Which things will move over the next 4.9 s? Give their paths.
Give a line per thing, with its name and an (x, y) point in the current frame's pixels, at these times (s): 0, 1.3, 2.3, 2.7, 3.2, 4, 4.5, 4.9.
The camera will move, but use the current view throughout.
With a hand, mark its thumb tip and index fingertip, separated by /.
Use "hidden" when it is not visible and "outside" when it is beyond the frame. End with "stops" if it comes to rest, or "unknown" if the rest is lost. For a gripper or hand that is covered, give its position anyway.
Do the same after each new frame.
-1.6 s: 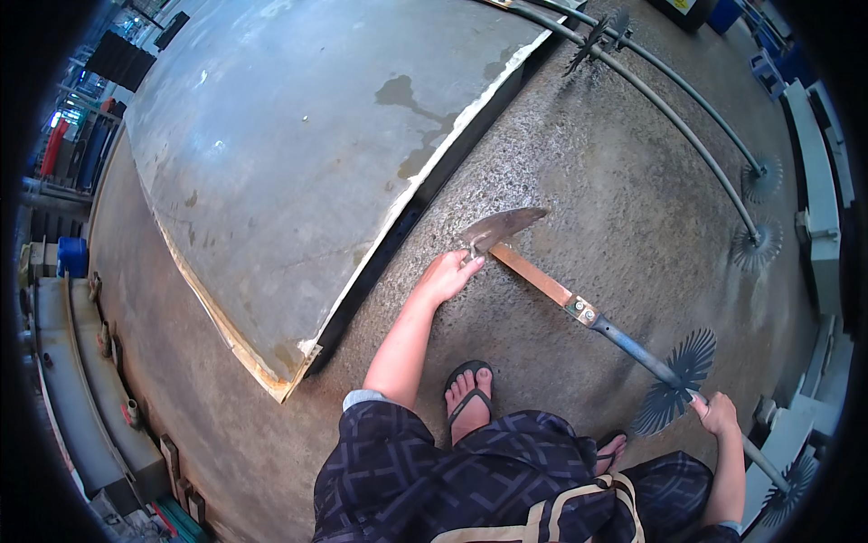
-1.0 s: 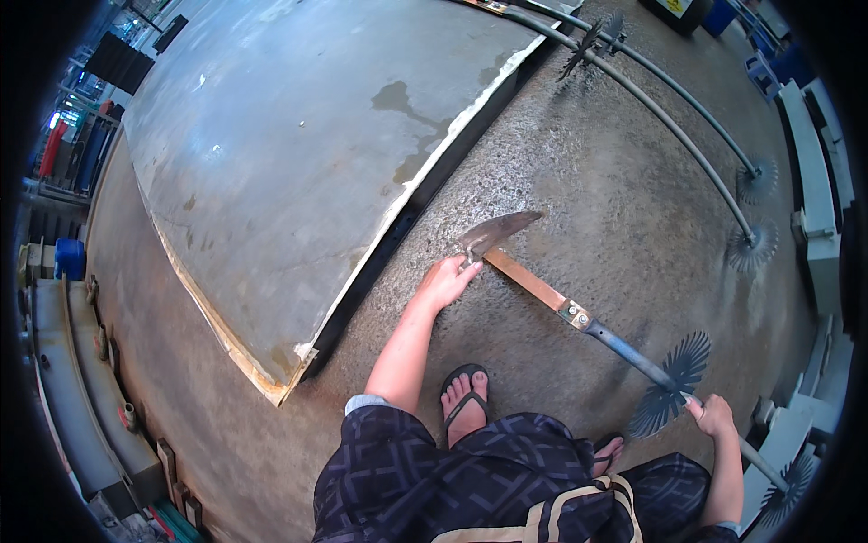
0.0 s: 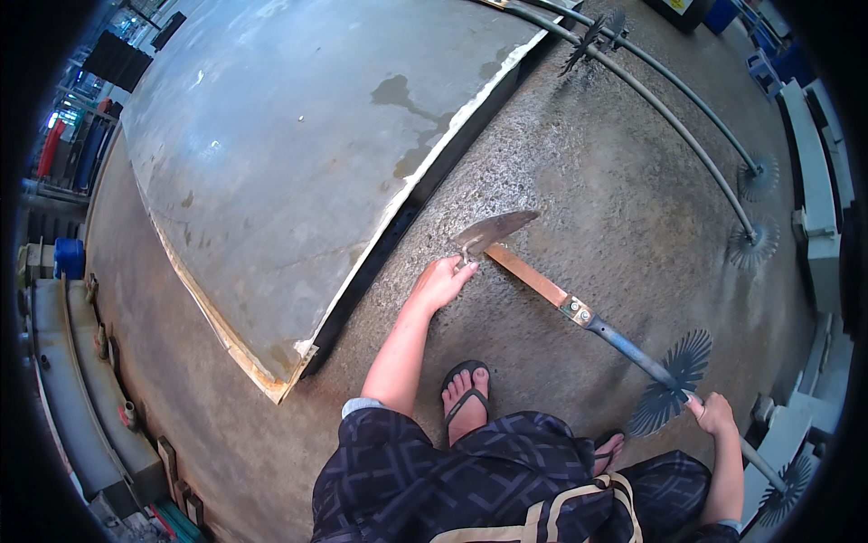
metal trowel with wooden handle: (473, 240) (481, 238) (477, 239) (474, 246) (478, 240) (473, 235) (471, 246) (480, 268)
left hand: (475, 267)/(463, 274) (482, 264)/(466, 266) (478, 266)/(464, 269) (476, 272)/(462, 276) (478, 268)/(464, 273) (479, 262)/(461, 268) (474, 275)/(456, 277) (498, 299)/(481, 302)

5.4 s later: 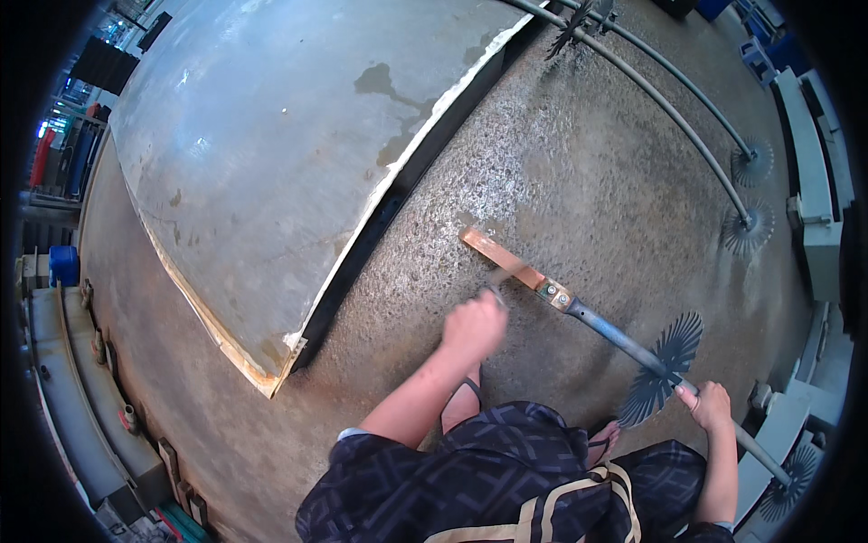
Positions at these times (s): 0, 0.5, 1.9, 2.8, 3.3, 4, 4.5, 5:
metal trowel with wooden handle: (496, 278) (445, 244) (448, 249) (485, 258) (453, 254) (438, 254) (443, 266) (441, 285)
metal rod with finned discs and copper hook: (628, 345) (627, 346) (625, 347) (627, 341) (624, 352) (622, 357) (620, 363) (615, 365)
left hand: (501, 308)/(482, 305) (452, 274)/(436, 277) (469, 275)/(465, 286) (474, 283)/(464, 282) (455, 283)/(443, 282) (437, 293)/(431, 288) (434, 301)/(427, 292) (426, 315)/(420, 307)
right hand: (676, 392)/(697, 402) (676, 391)/(696, 400) (670, 410)/(684, 396) (673, 402)/(688, 393) (675, 409)/(689, 398) (673, 417)/(685, 407) (680, 414)/(687, 403) (673, 410)/(686, 402)

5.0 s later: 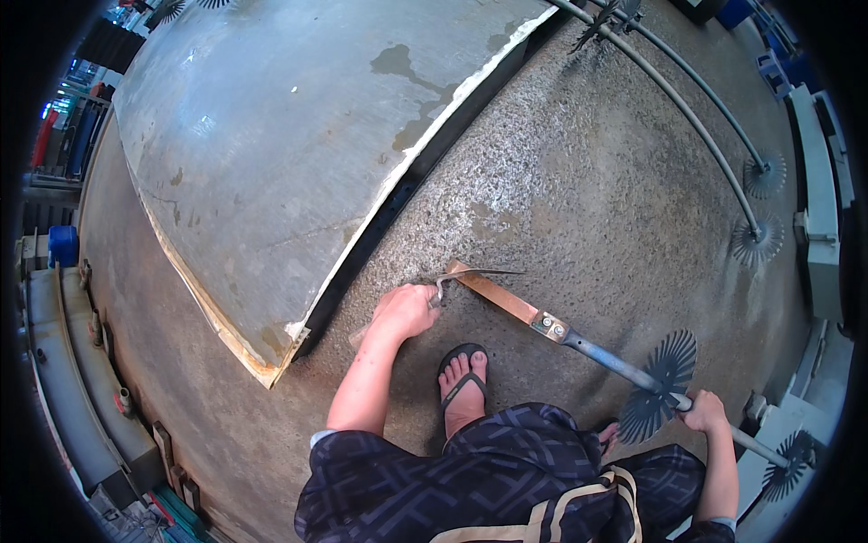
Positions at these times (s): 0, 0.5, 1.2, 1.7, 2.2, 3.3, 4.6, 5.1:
metal trowel with wooden handle: (452, 277) (466, 282) (429, 262) (434, 266) (431, 273) (420, 280) (416, 261) (432, 251)
metal rod with finned discs and copper hook: (620, 367) (619, 366) (617, 363) (616, 364) (614, 366) (611, 373) (617, 355) (637, 333)
left hand: (434, 308)/(429, 299) (451, 312)/(445, 303) (440, 305)/(429, 302) (438, 304)/(428, 295) (430, 312)/(423, 303) (422, 321)/(416, 313) (436, 290)/(417, 293) (454, 276)/(443, 281)
right hand: (674, 415)/(687, 408) (677, 415)/(690, 407) (677, 417)/(691, 408) (675, 417)/(687, 406) (675, 422)/(685, 409) (668, 426)/(684, 412) (679, 410)/(695, 398) (693, 399)/(708, 388)

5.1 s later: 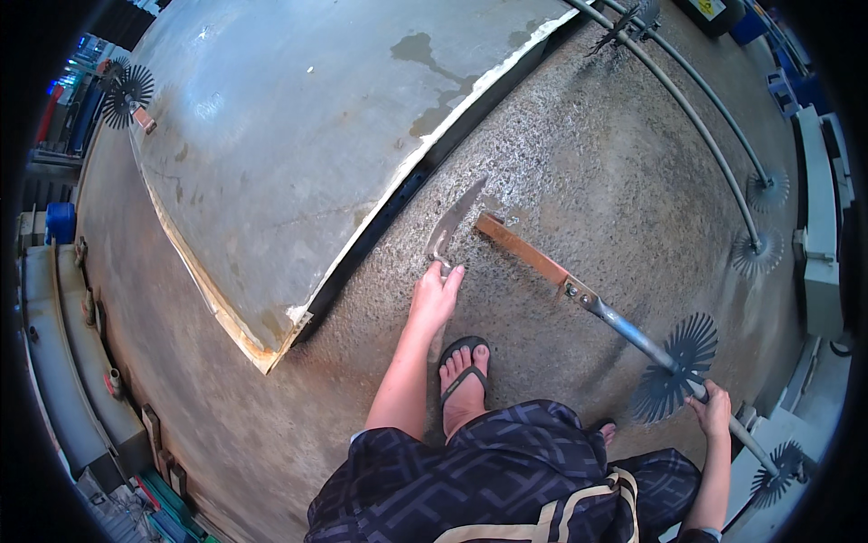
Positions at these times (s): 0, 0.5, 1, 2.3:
metal trowel with wooden handle: (439, 242) (463, 228) (461, 228) (469, 255)
left hand: (461, 268)/(449, 272) (487, 247)/(483, 256) (482, 249)/(478, 257) (481, 292)/(464, 292)
right hand: (689, 404)/(703, 394) (684, 405)/(695, 390) (695, 400)/(702, 383) (713, 400)/(720, 380)

